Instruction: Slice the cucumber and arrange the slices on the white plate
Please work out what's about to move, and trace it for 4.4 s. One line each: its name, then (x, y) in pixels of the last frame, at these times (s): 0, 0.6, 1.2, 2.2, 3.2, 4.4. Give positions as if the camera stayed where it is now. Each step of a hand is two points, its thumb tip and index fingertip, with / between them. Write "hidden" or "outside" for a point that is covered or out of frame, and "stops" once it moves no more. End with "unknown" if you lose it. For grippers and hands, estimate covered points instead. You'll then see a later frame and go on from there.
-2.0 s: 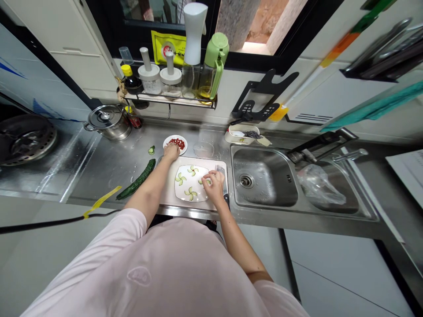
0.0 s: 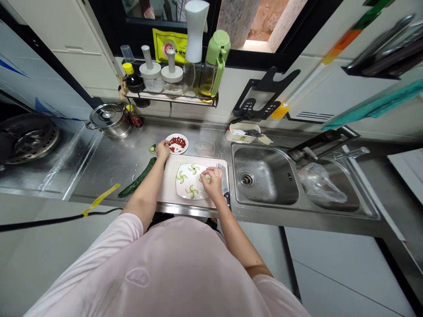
small red chili slice: hidden hidden hidden (194, 151) (200, 159) (202, 178)
left hand: (167, 145)/(170, 143) (180, 150)/(180, 150) (179, 147)/(179, 148) (193, 150)/(192, 150) (199, 159)/(198, 161) (200, 178)/(201, 179)
right hand: (203, 175)/(202, 176) (202, 176)/(201, 177) (203, 176)/(202, 177) (200, 155)/(198, 156) (201, 161)/(202, 163) (207, 181)/(207, 182)

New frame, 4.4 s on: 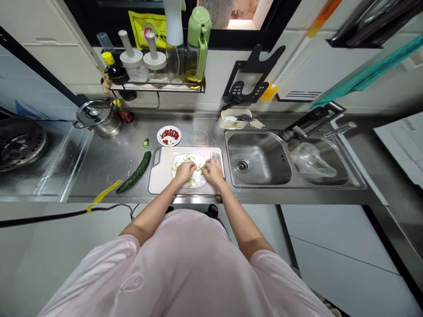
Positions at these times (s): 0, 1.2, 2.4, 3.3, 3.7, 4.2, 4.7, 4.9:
left hand: (195, 167)/(197, 168) (200, 167)/(200, 166) (199, 167)/(199, 166) (196, 163)/(197, 161) (178, 148)/(179, 146) (161, 142)/(164, 141) stops

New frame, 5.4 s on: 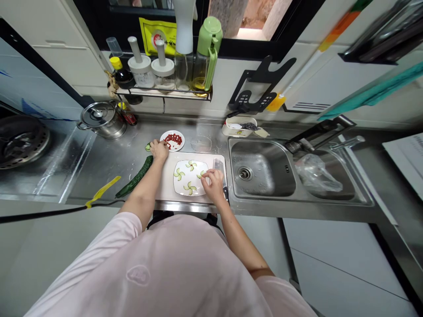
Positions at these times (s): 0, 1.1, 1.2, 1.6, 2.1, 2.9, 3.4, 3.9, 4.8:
small red chili slice: hidden hidden hidden hidden hidden (171, 142) (180, 149) (188, 162) (187, 171)
left hand: (166, 146)/(167, 145) (167, 143)/(167, 144) (166, 143)/(167, 144) (165, 145)/(167, 143) (166, 145)/(166, 146) (172, 140)/(173, 141) (182, 147)/(183, 150) (188, 161)/(189, 163) (187, 171)/(187, 173)
right hand: (204, 177)/(203, 178) (205, 178)/(204, 178) (205, 178)/(204, 178) (204, 178)/(203, 179) (191, 190)/(189, 191) (195, 181)/(194, 181) (194, 165)/(193, 164) (192, 165)/(190, 164) (189, 174)/(189, 175)

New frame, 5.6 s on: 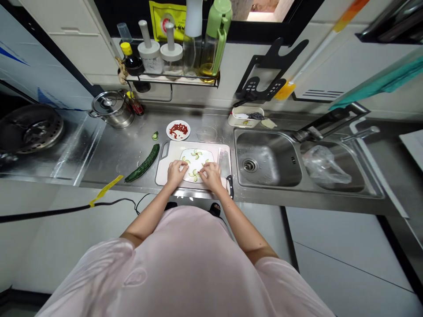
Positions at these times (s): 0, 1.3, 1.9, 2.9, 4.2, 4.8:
small red chili slice: (188, 165) (195, 173) stops
left hand: (187, 166)/(187, 165) (194, 173)/(193, 172) (194, 173)/(193, 172) (194, 174)/(193, 172) (170, 134)/(171, 131) (172, 133)/(174, 132)
right hand: (201, 172)/(200, 174) (198, 174)/(197, 175) (199, 173)/(198, 174) (198, 174)/(198, 175) (210, 173)/(209, 174) (210, 171)/(209, 173)

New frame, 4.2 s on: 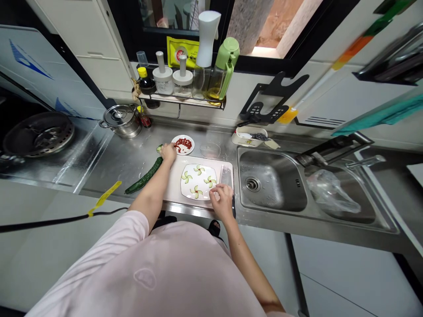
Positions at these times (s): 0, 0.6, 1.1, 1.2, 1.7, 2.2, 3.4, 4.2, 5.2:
small red chili slice: hidden hidden hidden hidden hidden (181, 142) (195, 158) (196, 160) (190, 166)
left hand: (175, 148)/(176, 145) (176, 147)/(178, 146) (177, 146)/(178, 147) (177, 146)/(178, 147) (176, 146)/(178, 147) (181, 142)/(182, 144) (196, 158)/(196, 158) (196, 160)/(196, 160) (190, 164)/(187, 161)
right hand: (212, 192)/(211, 193) (212, 190)/(211, 191) (212, 190)/(211, 190) (212, 190)/(211, 190) (210, 189)/(208, 190) (209, 190)/(208, 191) (197, 161)/(196, 160) (200, 162)/(198, 164) (191, 167)/(190, 170)

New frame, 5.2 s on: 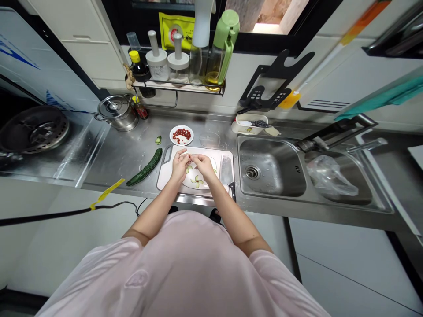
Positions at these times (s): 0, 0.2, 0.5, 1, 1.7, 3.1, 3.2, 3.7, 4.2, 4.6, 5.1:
small red chili slice: (190, 156) (190, 156) (189, 159) (188, 163) (188, 167) stops
left hand: (190, 154)/(186, 151) (191, 157)/(186, 150) (188, 158)/(185, 152) (188, 163)/(186, 157) (176, 168)/(177, 161) (178, 168)/(178, 168) (179, 167)/(178, 170) (178, 167)/(180, 165) (176, 166)/(178, 163) (182, 166)/(180, 161) (185, 166)/(183, 159)
right hand: (191, 157)/(190, 160) (191, 157)/(190, 160) (193, 160)/(192, 161) (190, 163)/(189, 164) (190, 166)/(190, 168) stops

